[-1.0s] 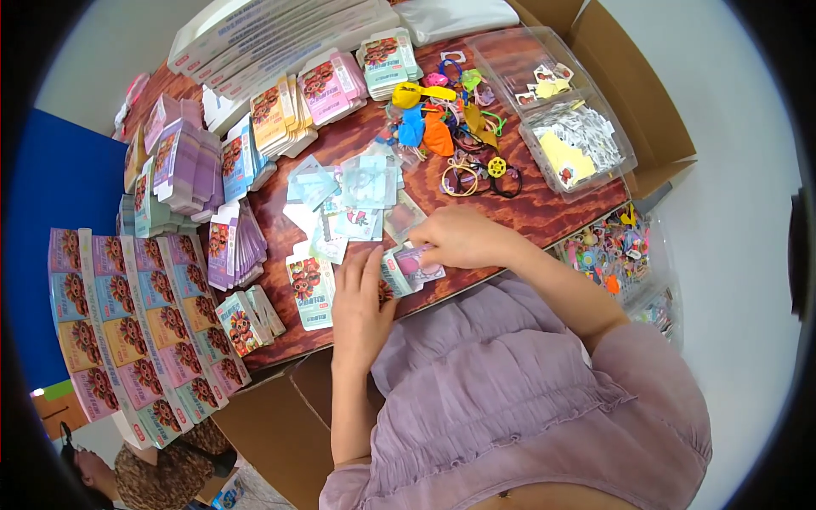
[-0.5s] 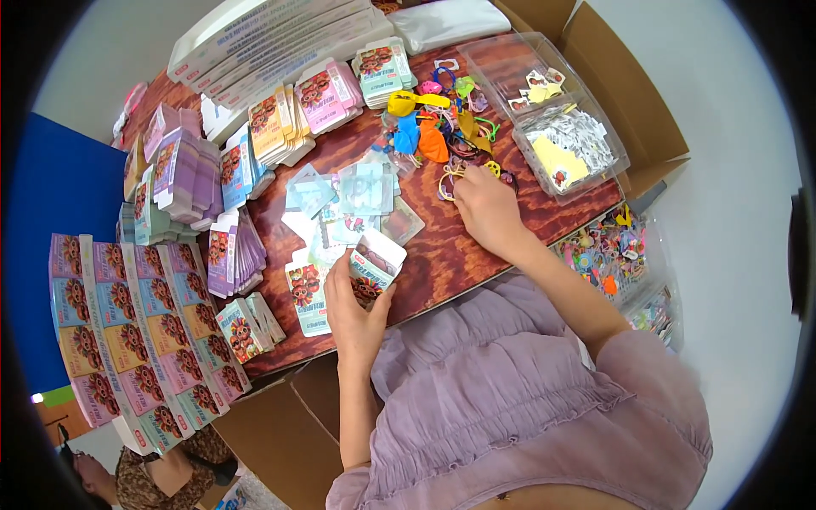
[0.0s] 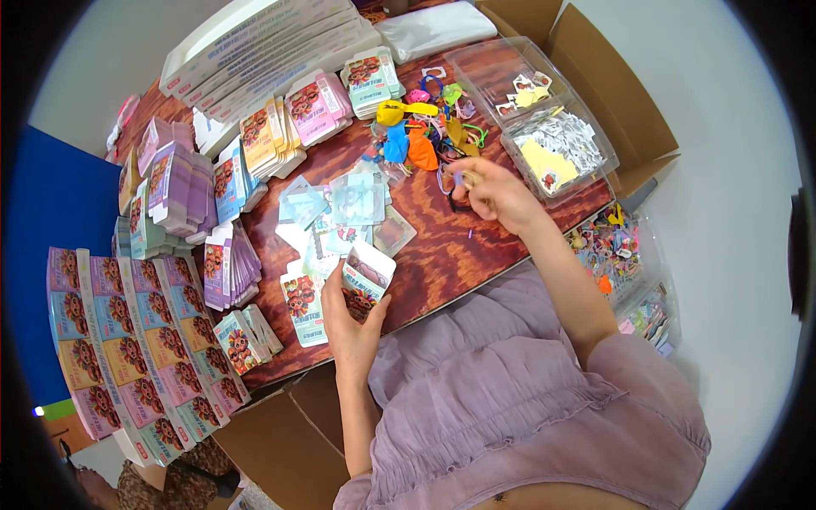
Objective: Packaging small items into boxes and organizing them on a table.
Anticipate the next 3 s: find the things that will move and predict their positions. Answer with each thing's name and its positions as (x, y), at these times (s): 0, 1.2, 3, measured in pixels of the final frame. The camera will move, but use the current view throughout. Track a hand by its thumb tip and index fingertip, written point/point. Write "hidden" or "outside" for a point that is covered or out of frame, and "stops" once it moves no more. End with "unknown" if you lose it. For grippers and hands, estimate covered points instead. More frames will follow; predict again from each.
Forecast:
small teal printed box: (365, 280) (373, 273) (399, 266)
black hair tie: (460, 199) (443, 228) (443, 228)
yellow plastic wheel toy: (472, 178) (462, 208) (462, 208)
cream hair tie: (449, 178) hidden (403, 242)
left hand: (383, 299)/(340, 265) (390, 297)/(347, 259) (418, 280)/(378, 243)
right hand: (468, 183)/(457, 169) (452, 126)/(454, 122) (412, 252)/(392, 227)

